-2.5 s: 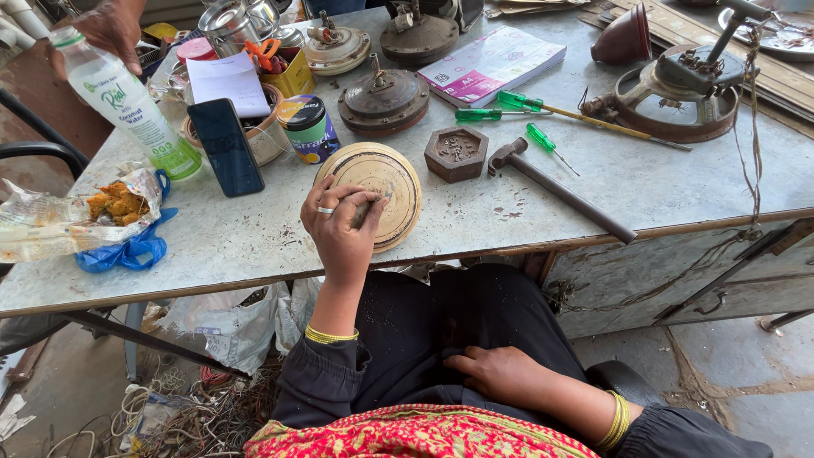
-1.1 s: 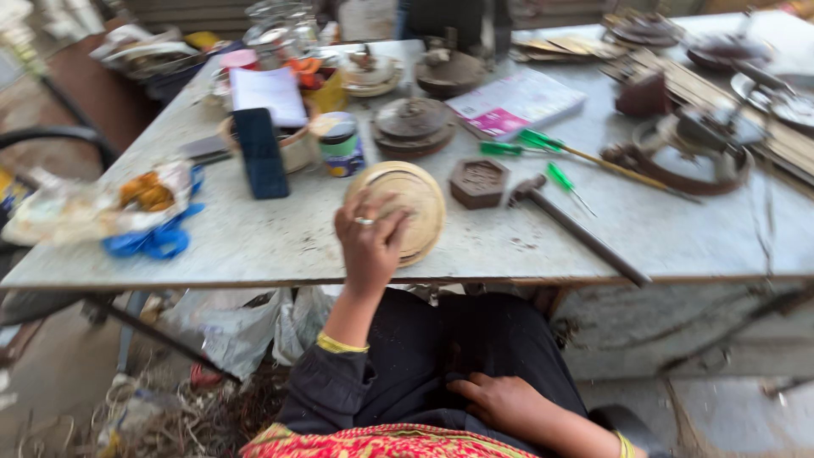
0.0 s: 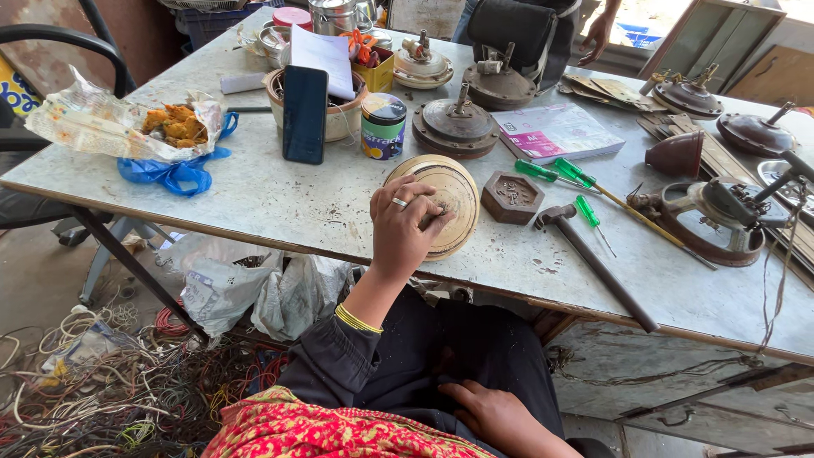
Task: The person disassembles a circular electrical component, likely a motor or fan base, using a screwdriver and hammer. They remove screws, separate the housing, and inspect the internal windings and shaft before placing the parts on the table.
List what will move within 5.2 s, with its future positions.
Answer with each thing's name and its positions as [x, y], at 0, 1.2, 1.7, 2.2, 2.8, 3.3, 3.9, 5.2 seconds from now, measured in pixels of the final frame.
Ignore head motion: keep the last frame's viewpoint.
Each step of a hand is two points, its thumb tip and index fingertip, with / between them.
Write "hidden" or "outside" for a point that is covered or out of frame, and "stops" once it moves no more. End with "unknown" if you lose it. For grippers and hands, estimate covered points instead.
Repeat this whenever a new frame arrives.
large green-handled screwdriver: hidden hidden hidden hidden hidden hidden [616, 336] [646, 268]
left hand: [452, 216]/[435, 213] [567, 278]/[568, 264] [604, 251]/[605, 235] [530, 256]/[536, 241] [404, 204]/[391, 178] [412, 207]/[399, 186] [412, 204]/[399, 184] [434, 233]/[407, 174]
right hand: [458, 413]/[445, 387] [449, 417]/[437, 388] [454, 412]/[441, 388] [466, 406]/[440, 384] [465, 418]/[453, 374] [464, 414]/[453, 375] [543, 414]/[520, 389] [655, 309]/[665, 294]

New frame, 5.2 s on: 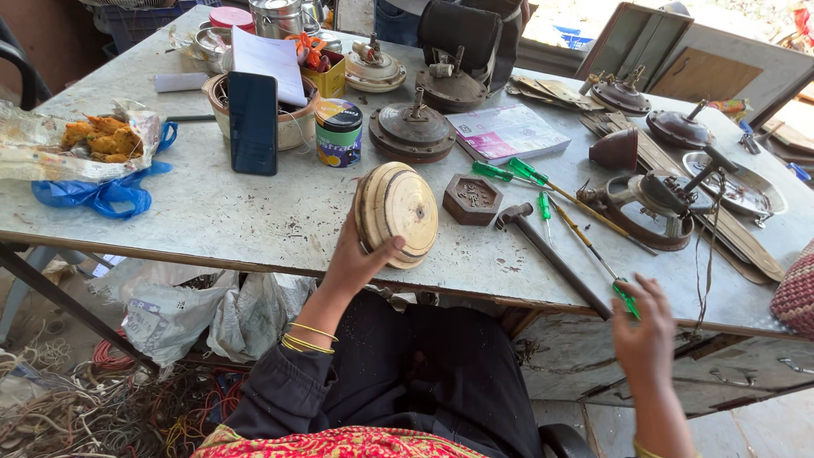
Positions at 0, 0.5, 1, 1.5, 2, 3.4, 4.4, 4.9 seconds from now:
cream round fan motor: [397, 215] [404, 218] [447, 223] [442, 220] [450, 219] [450, 226] [445, 231] [444, 230]
left hand: [402, 242]/[369, 182] [430, 257]/[372, 186] [465, 286]/[441, 197] [448, 279]/[431, 171] [458, 273]/[459, 171] [425, 202]/[439, 188] [406, 203]/[436, 193] [415, 203]/[438, 191]
right hand: [612, 298]/[619, 284] [443, 279]/[466, 223] [448, 234]/[471, 179] [458, 221]/[470, 182] [456, 226]/[465, 186] [465, 252]/[485, 192] [441, 271]/[477, 183] [436, 273]/[479, 187]

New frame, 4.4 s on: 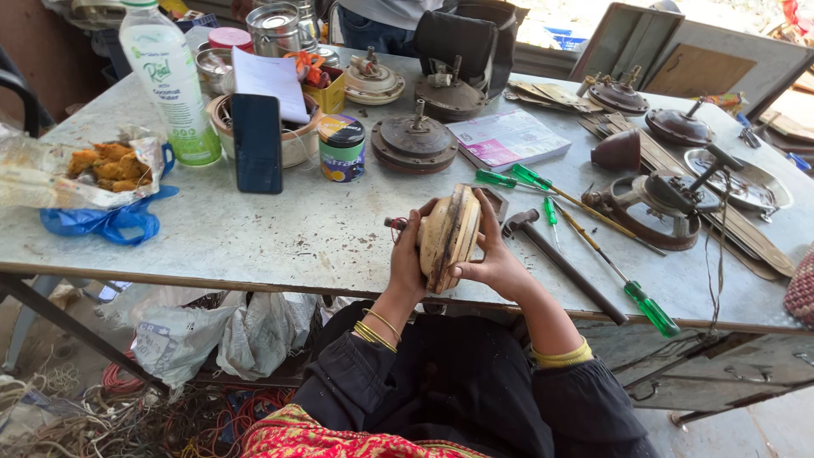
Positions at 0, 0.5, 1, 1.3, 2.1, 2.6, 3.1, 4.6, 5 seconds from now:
right hand: [450, 277]/[479, 190] [445, 278]/[481, 193] [435, 293]/[459, 201] [455, 260]/[482, 197] [468, 252]/[486, 201] [487, 242]/[486, 215] [486, 245]/[483, 234] stops

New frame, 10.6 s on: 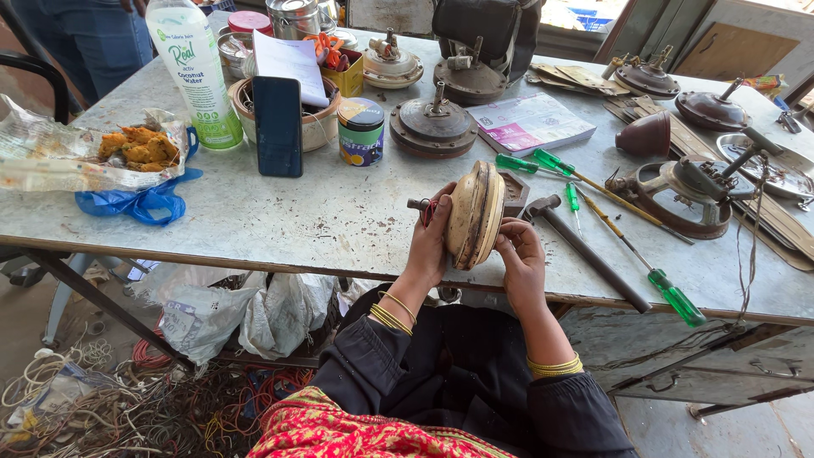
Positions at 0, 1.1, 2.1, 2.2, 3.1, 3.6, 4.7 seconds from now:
brown hexagonal screw dish: [515, 192] [515, 192] [515, 192] [515, 192] [516, 192] [449, 186] [439, 183]
right hand: [499, 236]/[500, 229] [498, 238]/[499, 231] [521, 227]/[536, 212] [522, 226]/[538, 209] [502, 217]/[521, 178] [481, 206]/[481, 186] [461, 273]/[499, 203]

